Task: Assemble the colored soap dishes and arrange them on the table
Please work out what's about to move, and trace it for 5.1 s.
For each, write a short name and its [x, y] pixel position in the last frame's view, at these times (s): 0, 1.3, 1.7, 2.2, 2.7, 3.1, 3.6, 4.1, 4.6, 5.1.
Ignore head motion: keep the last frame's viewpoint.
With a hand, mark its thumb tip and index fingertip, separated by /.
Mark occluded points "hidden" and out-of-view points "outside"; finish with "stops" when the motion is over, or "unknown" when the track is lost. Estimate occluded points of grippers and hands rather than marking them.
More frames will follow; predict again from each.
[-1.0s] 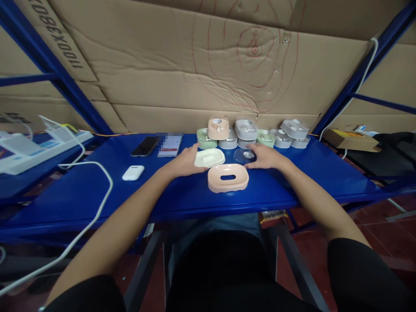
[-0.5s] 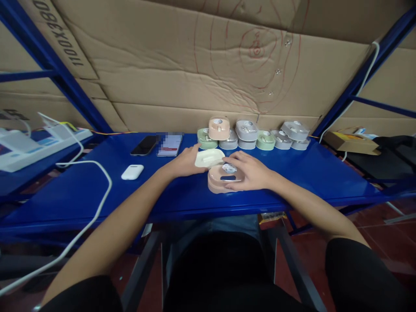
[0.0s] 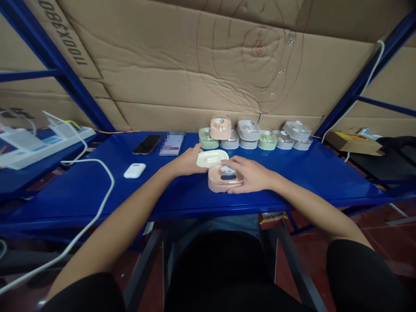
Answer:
pink slotted soap tray: [226, 179] [220, 162] [219, 159] [218, 158] [212, 153] stops
cream soap dish base: [212, 158] [222, 169] [220, 166] [219, 165] hidden hidden hidden hidden hidden hidden
clear soap dish lid: [226, 173] [221, 157] [219, 153] [218, 153] [213, 148] stops
green slotted soap tray: [267, 141] [267, 141] [265, 142] [271, 161] [243, 173] [236, 176] [236, 176] [235, 173] [234, 170] [258, 153]
cream soap dish base: hidden hidden hidden hidden hidden [235, 186] [234, 187] [232, 186] [232, 187] [231, 178]
clear soap dish lid: [268, 135] hidden [265, 136] [269, 155] [242, 167] [239, 160] [253, 158] [262, 160] stops
left hand: [210, 171]/[208, 146] [221, 172]/[214, 151] [216, 167]/[212, 147] [215, 166]/[213, 144] [228, 183]/[227, 166] [228, 191]/[229, 156] [227, 192]/[230, 158] [225, 189]/[230, 156] [229, 186]/[228, 152] [227, 194]/[230, 161]
right hand: [228, 194]/[218, 164] [251, 141]/[249, 143] [258, 150]/[263, 138] [254, 162]/[262, 146] [239, 187]/[230, 156] [237, 179]/[232, 150] [246, 167]/[247, 152] [235, 192]/[227, 180] [235, 190]/[227, 174] [253, 162]/[254, 147]

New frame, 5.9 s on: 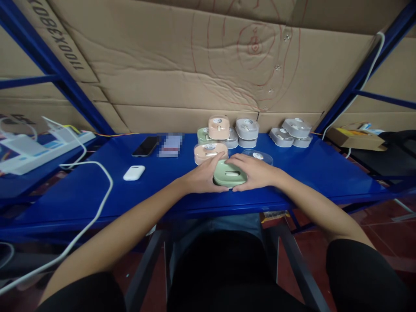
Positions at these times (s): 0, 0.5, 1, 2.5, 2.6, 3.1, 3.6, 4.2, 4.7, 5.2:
green slotted soap tray: [229, 174] [230, 175] [229, 176] [231, 174] [230, 175] [230, 174] [232, 175] [270, 147] [267, 143] [265, 140]
clear soap dish lid: [259, 159] [259, 159] [259, 159] [233, 168] [232, 169] [231, 168] [233, 169] [270, 142] [267, 139] [266, 136]
left hand: [228, 192]/[227, 152] [226, 194]/[228, 155] [224, 194]/[229, 156] [229, 190]/[224, 150] [229, 190]/[225, 149] [229, 191]/[227, 152] [230, 189]/[228, 154] [207, 154]/[201, 143] stops
right hand: [232, 193]/[222, 164] [231, 194]/[220, 160] [231, 195]/[221, 161] [233, 188]/[222, 158] [231, 188]/[220, 159] [230, 186]/[220, 159] [240, 193]/[223, 159] [263, 154]/[277, 147] [259, 149]/[274, 140] [264, 147]/[274, 137]

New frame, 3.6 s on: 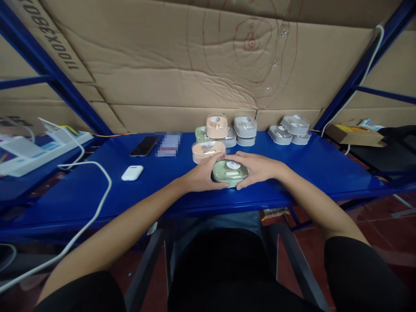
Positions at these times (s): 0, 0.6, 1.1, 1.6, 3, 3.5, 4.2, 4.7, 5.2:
pink slotted soap tray: [208, 152] [210, 152] [211, 152] [211, 152] [247, 165] [267, 139] [270, 125] [273, 126] [276, 126]
clear soap dish lid: [208, 146] [209, 146] [210, 147] [210, 146] [248, 160] [269, 134] [271, 120] [274, 120] [277, 120]
green slotted soap tray: [229, 173] [268, 145] [265, 142] [264, 138] stops
clear soap dish lid: [231, 167] [268, 140] [265, 137] [264, 134] stops
left hand: [228, 187]/[226, 153] [205, 153]/[199, 142] [205, 154]/[201, 145] [206, 155]/[200, 145] [215, 167]/[216, 157] stops
right hand: [238, 191]/[221, 158] [261, 153]/[276, 145] [258, 147]/[272, 138] [263, 145]/[272, 135] [252, 180]/[239, 151] [267, 154]/[265, 133] [262, 122]/[280, 118] [255, 117]/[264, 113] [232, 131]/[245, 116]

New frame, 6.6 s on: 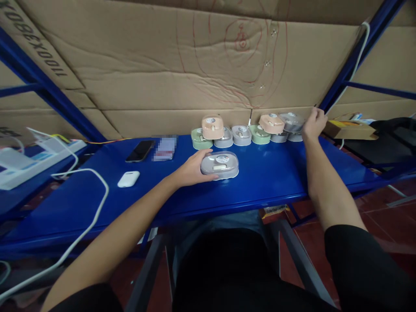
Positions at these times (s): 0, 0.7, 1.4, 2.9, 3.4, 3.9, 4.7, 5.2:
pink slotted soap tray: [272, 124] [266, 125] [259, 125] stops
clear soap dish lid: [272, 118] [266, 119] [259, 119] stops
green slotted soap tray: [259, 136] [254, 136] [245, 137] stops
clear soap dish lid: [259, 130] [252, 130] [245, 130] stops
grey slotted soap tray: [220, 166] [220, 165] [220, 166] [216, 160] hidden hidden [200, 157] [217, 163]
clear soap dish lid: [220, 160] [221, 160] [221, 160] [241, 152] [236, 151] [238, 153] [227, 159] [248, 130]
pink slotted soap tray: [213, 129] [207, 130] [198, 130] stops
clear soap dish lid: [213, 122] [206, 123] [197, 123] stops
green lidded soap dish: [201, 140] [195, 140] [184, 140] stops
grey lidded soap dish: [224, 140] [217, 140] [210, 140] stops
grey lidded soap dish: [241, 135] [236, 136] [228, 137] stops
grey lidded soap dish: [279, 137] [273, 137] [266, 138] stops
grey lidded soap dish: [296, 136] [290, 137] [284, 137] stops
grey lidded soap dish: [292, 122] [286, 122] [279, 123] stops
right hand: [316, 109]/[309, 110] [311, 108]/[290, 126] [304, 109]/[295, 120] [237, 162]/[228, 147] [231, 157]/[230, 151] [237, 165]/[234, 147] [224, 174]/[217, 150] [240, 136]/[246, 117]

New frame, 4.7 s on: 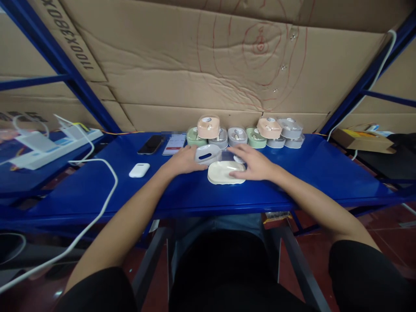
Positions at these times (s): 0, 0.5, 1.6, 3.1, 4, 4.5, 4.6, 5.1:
grey slotted soap tray: [208, 155] [225, 162] [230, 168] [243, 127] [249, 129] stops
cream soap dish base: [226, 172] [226, 172] [232, 180] hidden hidden hidden hidden hidden
clear soap dish lid: [235, 159] [259, 133] [231, 163] [244, 122] [249, 123] stops
pink slotted soap tray: [208, 128] [208, 128] [208, 128] [208, 128] [206, 127] [220, 131] [226, 144] [224, 165]
clear soap dish lid: [208, 121] [208, 121] [208, 121] [208, 121] [207, 121] [220, 126] [226, 138] [227, 161]
left hand: [209, 168]/[204, 153] [221, 176]/[221, 151] [230, 185]/[223, 147] [222, 162]/[218, 146] [221, 165]/[218, 167] [215, 152]/[209, 149] [212, 148]/[208, 142] [224, 178]/[220, 147]
right hand: [230, 174]/[225, 149] [250, 138]/[257, 119] [228, 181]/[221, 155] [231, 126]/[247, 120] [193, 132]/[205, 121] [220, 139]/[221, 124] [227, 153]/[224, 135] [225, 181]/[220, 151]

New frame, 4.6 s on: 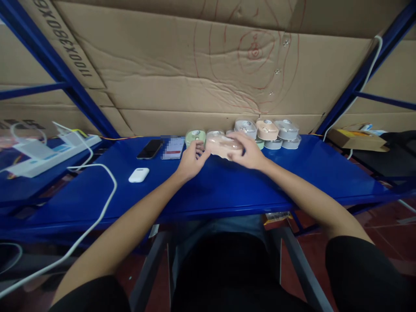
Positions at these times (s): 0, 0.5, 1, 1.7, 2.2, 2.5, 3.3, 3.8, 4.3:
pink slotted soap tray: [224, 146] [223, 168] [222, 168] [225, 166] [224, 164] [221, 165] [222, 180] stops
cream soap dish base: hidden hidden [222, 177] [224, 175] [224, 167] [222, 167] [211, 160] [213, 160] [210, 161]
clear soap dish lid: [224, 141] [226, 163] [245, 153] [254, 158] [254, 158] [254, 158] [254, 158] [243, 157] [227, 166]
left hand: [211, 151]/[206, 145] [224, 180]/[219, 149] [217, 181]/[217, 155] [220, 178]/[218, 149] [219, 178]/[217, 145] [216, 178]/[216, 148] [213, 173]/[211, 152] stops
right hand: [226, 155]/[222, 138] [225, 183]/[218, 154] [240, 163]/[237, 147] [235, 161]/[232, 150] [224, 176]/[220, 156] [221, 179]/[218, 159] [229, 198]/[216, 165] [238, 165]/[241, 151] [227, 181]/[218, 156]

